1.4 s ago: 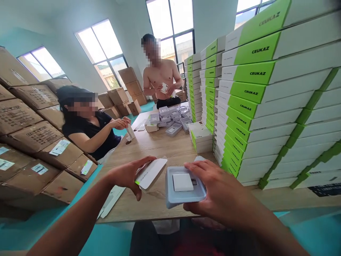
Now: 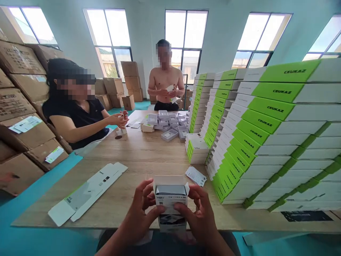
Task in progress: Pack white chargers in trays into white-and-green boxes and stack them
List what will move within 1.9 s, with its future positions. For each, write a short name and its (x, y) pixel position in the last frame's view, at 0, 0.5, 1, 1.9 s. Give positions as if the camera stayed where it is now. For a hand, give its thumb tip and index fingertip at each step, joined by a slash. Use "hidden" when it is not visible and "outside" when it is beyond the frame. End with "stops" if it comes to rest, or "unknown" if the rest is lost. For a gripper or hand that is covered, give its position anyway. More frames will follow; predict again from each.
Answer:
white-and-green charger box: (172, 205) (164, 208) (164, 214) (164, 215)
plastic tray with white charger: (171, 191) (165, 201) hidden hidden
left hand: (161, 204)/(155, 181) (151, 212)/(158, 201) (154, 215)/(153, 208) (147, 223)/(156, 213)
right hand: (178, 202)/(186, 184) (177, 211)/(172, 205) (170, 212)/(170, 211) (176, 220)/(169, 215)

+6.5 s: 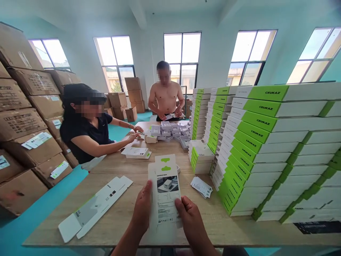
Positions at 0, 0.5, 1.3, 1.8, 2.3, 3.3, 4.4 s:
white-and-green charger box: (166, 198) (173, 194) (175, 207) (171, 204) (167, 203) (166, 204) (145, 178)
left hand: (153, 180)/(163, 185) (162, 218)/(171, 179) (166, 212)/(175, 199) (160, 210)/(177, 205) (160, 206)/(172, 202) (157, 216)/(163, 210) (148, 180)/(145, 171)
right hand: (175, 197)/(169, 201) (190, 178)/(172, 183) (174, 195)/(185, 211) (179, 197)/(179, 202) (178, 205)/(176, 209) (175, 203)/(174, 203) (201, 191)/(199, 188)

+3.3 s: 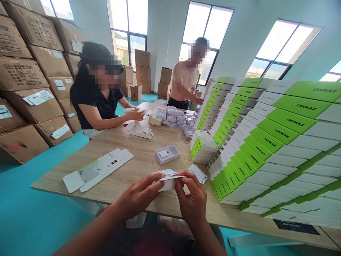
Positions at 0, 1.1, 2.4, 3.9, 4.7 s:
white-and-green charger box: (167, 181) (148, 155) (147, 153) (169, 196) (167, 199)
plastic tray with white charger: (167, 154) (167, 154) (163, 155) (168, 194) hidden
left hand: (157, 189)/(164, 185) (151, 157)/(148, 148) (145, 156)/(145, 148) (153, 200)/(161, 194) (156, 200)/(163, 198)
right hand: (176, 181)/(176, 182) (196, 177)/(195, 175) (171, 162)/(162, 148) (183, 204)/(177, 198) (176, 207)/(174, 203)

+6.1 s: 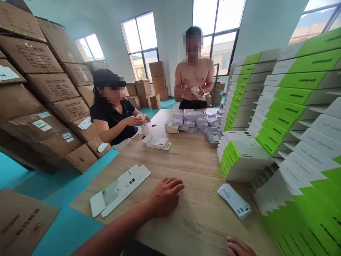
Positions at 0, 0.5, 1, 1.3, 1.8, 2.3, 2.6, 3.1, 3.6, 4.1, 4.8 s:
white-and-green charger box: (119, 189) (123, 188) (151, 214) (153, 217) (180, 236) (175, 217) (186, 210) (186, 215) (191, 226) (184, 224) (187, 227)
left hand: (173, 194)/(182, 187) (126, 188)/(124, 172) (143, 237)/(144, 191) (146, 225)/(161, 200) (167, 201)/(179, 211) (163, 204)/(184, 184) (172, 236)/(183, 187) (175, 224)/(196, 217) (175, 234)/(185, 241) (166, 222)/(190, 217) (172, 234)/(183, 239)

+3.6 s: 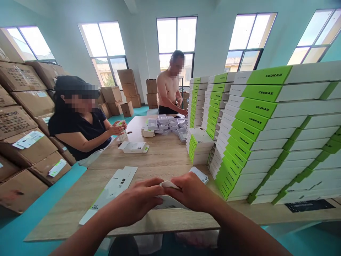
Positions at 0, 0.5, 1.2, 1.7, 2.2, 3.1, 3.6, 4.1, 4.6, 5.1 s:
white-and-green charger box: (169, 194) (162, 194) (164, 197) (161, 197) (158, 195) (158, 194) (155, 190) (164, 195) (163, 196) (163, 199)
left hand: (159, 199)/(166, 200) (151, 199)/(168, 186) (157, 204)/(164, 202) (156, 208)/(162, 200) (150, 206)/(159, 199) (151, 197)/(151, 179) (152, 201)/(156, 187) (156, 208)/(156, 190) (154, 206)/(155, 191) (156, 205)/(152, 189)
right hand: (168, 189)/(176, 198) (181, 197)/(175, 185) (176, 193)/(176, 191) (174, 196)/(169, 195) (172, 194)/(169, 195) (175, 192)/(168, 179) (175, 194)/(168, 185) unknown

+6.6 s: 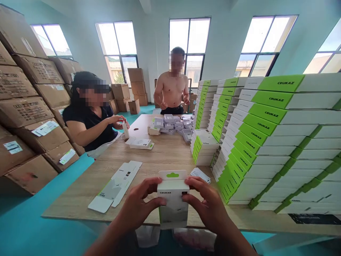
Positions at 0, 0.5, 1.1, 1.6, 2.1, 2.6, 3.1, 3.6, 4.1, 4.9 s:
white-and-green charger box: (173, 201) (166, 189) (158, 163) (151, 158) (150, 155) (149, 157) (149, 158) (150, 160) (167, 170) (173, 206)
small white instruction leaflet: (200, 175) (198, 174) (188, 171) hidden hidden hidden hidden hidden hidden hidden
plastic tray with white charger: hidden hidden hidden hidden hidden (166, 153) (155, 178) (163, 190) (179, 176) (174, 200)
left hand: (162, 197)/(161, 181) (161, 187)/(167, 176) (157, 166)/(157, 158) (151, 162)/(150, 154) (149, 157)/(148, 153) (149, 160)/(147, 151) (147, 163)/(146, 153) (148, 165)/(149, 153) (158, 172)/(164, 164) (163, 208)/(167, 199)
right hand: (185, 195)/(184, 184) (196, 180)/(195, 179) (189, 167)/(188, 175) (161, 158)/(163, 165) unknown

